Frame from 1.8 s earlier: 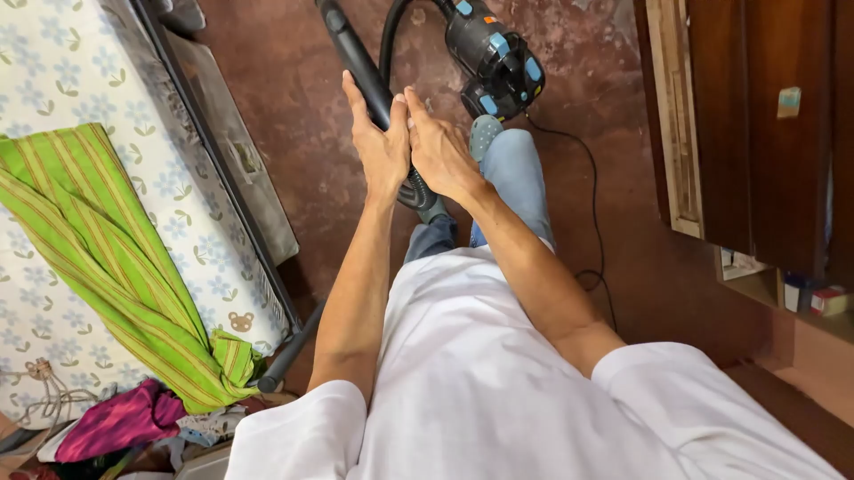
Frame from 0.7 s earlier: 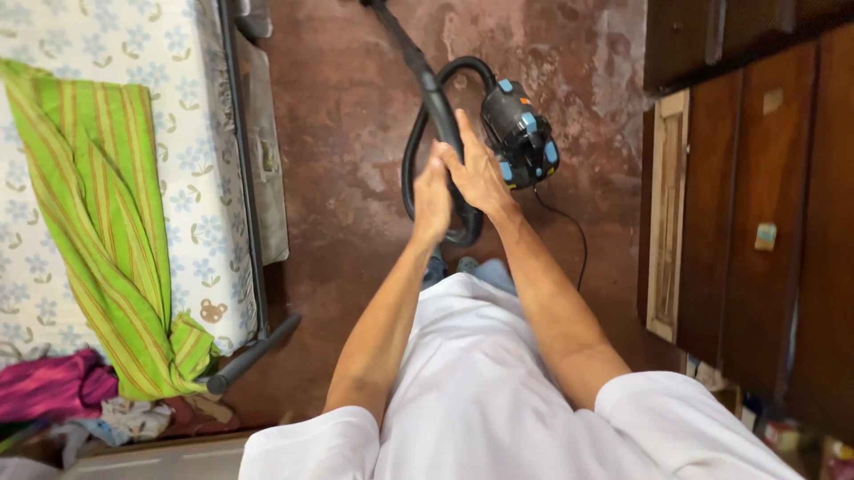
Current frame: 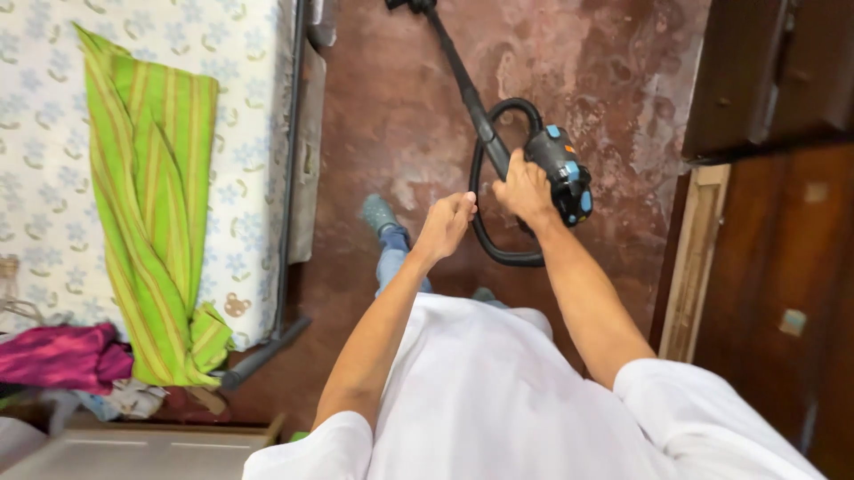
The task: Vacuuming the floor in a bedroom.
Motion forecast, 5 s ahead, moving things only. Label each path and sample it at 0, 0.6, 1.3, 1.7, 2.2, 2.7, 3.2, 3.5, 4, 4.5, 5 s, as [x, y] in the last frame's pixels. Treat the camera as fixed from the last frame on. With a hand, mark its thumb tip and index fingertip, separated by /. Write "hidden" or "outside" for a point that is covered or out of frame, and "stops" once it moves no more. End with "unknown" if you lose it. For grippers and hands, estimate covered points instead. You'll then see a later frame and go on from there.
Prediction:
black vacuum wand with floor head: [475, 107] outside outside outside outside outside [379, 18] [404, 60] [430, 121] [430, 148] [441, 174]
left hand: [469, 196]/[470, 215] [372, 53]/[382, 70] outside outside outside outside [407, 54]/[393, 50] [429, 102]/[406, 71] [445, 157]/[420, 122] [448, 182]/[417, 153] [464, 215]/[432, 186]
right hand: [499, 183]/[518, 161] outside outside outside outside outside [361, 87]/[370, 89] [386, 166]/[411, 160] [429, 203]/[436, 227] [436, 234]/[446, 258] [456, 271]/[454, 299]

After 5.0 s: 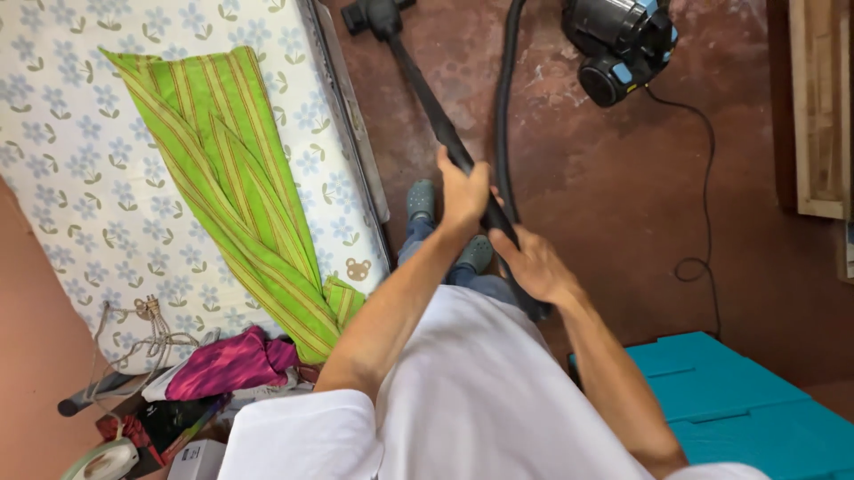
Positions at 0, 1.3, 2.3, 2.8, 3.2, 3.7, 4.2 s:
black vacuum wand with floor head: [447, 133] [390, 22] outside outside outside outside outside
left hand: [484, 164]/[444, 142] [443, 78]/[394, 50] outside outside outside outside [475, 59]/[413, 12]
right hand: [493, 231]/[501, 252] [409, 125]/[434, 142] outside outside outside outside [452, 134]/[493, 115]

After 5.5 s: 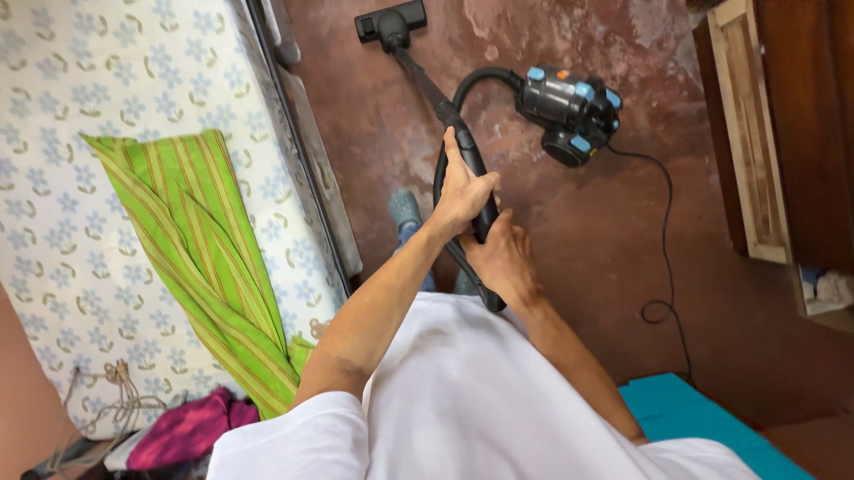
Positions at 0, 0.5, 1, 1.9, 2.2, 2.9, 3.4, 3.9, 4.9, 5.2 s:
black vacuum wand with floor head: [451, 117] outside outside outside outside outside [496, 88] [558, 210] [521, 89] [523, 8]
left hand: [495, 182]/[444, 126] [448, 34]/outside outside outside outside [503, 24]/outside [548, 136]/[489, 84] [616, 261]/[540, 208] [567, 151]/[513, 90] [567, 85]/[510, 24]
right hand: [462, 233]/[496, 227] [415, 96]/[456, 89] outside outside outside [477, 95]/[515, 80] [525, 203]/[562, 182] [586, 320]/[622, 312] [519, 219]/[553, 202] [517, 159]/[545, 130]

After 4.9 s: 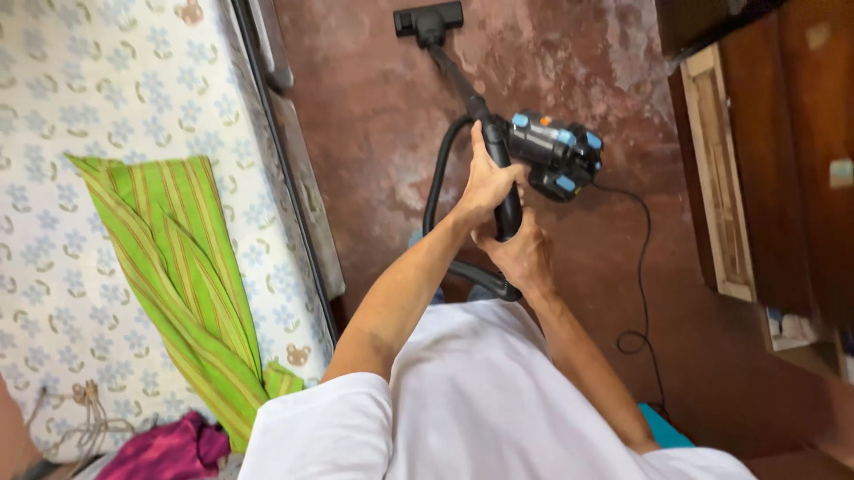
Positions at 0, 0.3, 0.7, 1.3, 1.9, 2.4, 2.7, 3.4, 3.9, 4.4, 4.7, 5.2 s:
black vacuum wand with floor head: [482, 113] [484, 43] outside outside outside outside outside [566, 173] [605, 254] [582, 192] [573, 115] outside
left hand: [523, 169]/[477, 113] [522, 111]/[475, 55] outside outside outside outside [575, 38]/outside [608, 233]/[550, 184] [657, 315]/[589, 261] [630, 259]/[571, 200] [625, 186]/[566, 130] [609, 32]/outside
right hand: [480, 229]/[512, 215] [479, 175]/[506, 149] [482, 50]/[507, 52] outside outside [519, 29]/[545, 13] [548, 111]/[572, 90] [582, 300]/[606, 276] [625, 387]/[644, 375] [590, 320]/[612, 309] [580, 254]/[604, 235] [568, 101]/[592, 95]

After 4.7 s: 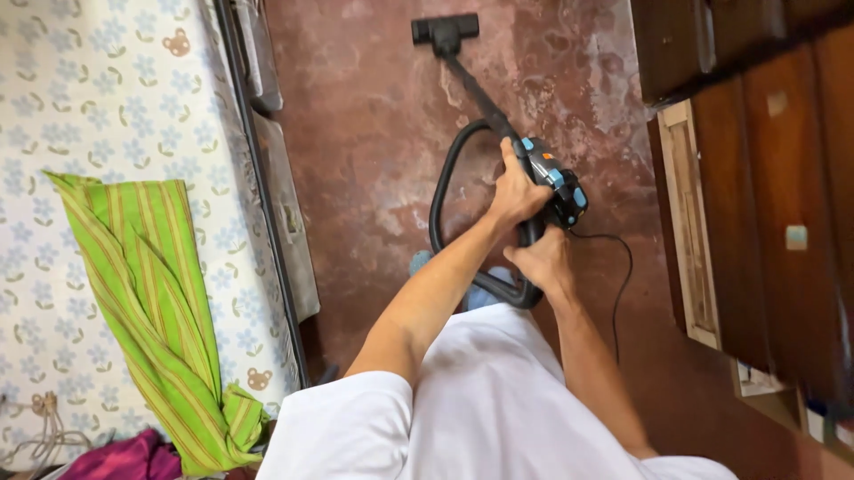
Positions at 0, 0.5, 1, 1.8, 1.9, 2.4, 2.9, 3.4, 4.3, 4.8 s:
black vacuum wand with floor head: [502, 127] outside outside outside outside outside [525, 91] [550, 209] [544, 248] [578, 228]
left hand: [547, 191]/[499, 141] [537, 60]/[485, 20] outside outside outside [532, 3]/outside [569, 153]/[517, 108] [599, 276]/[542, 221] [580, 295]/[533, 236] [623, 284]/[560, 231]
right hand: [509, 251]/[533, 236] [496, 114]/[520, 111] outside outside outside [510, 66]/[530, 62] [538, 220]/[560, 200] [567, 341]/[587, 329] [550, 365]/[570, 344] [595, 358]/[619, 342]

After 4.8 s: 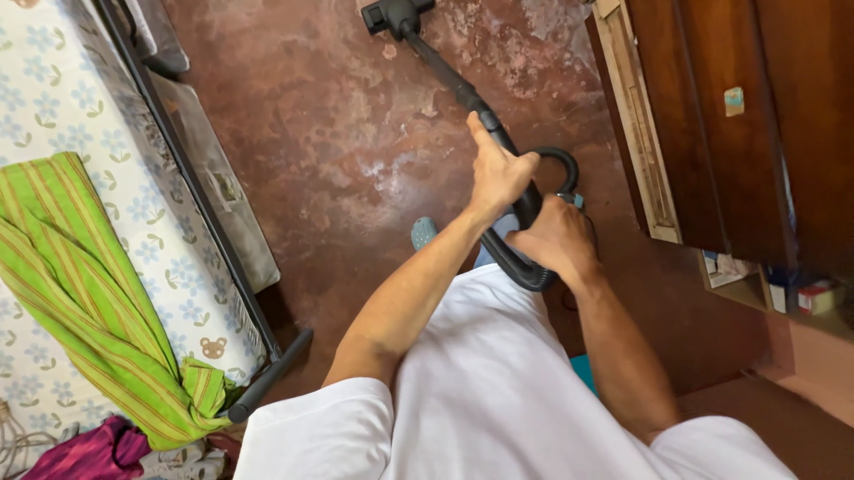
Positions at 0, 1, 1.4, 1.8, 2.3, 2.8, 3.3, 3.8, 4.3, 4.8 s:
black vacuum wand with floor head: [476, 104] outside outside outside outside outside outside outside outside [505, 11]
left hand: [530, 157]/[464, 116] outside outside outside outside outside outside outside [511, 7]/outside [549, 46]/[514, 12]
right hand: [511, 239]/[537, 221] [445, 66]/[467, 66] outside outside outside outside outside outside [486, 92]/[502, 89] [531, 136]/[558, 108]

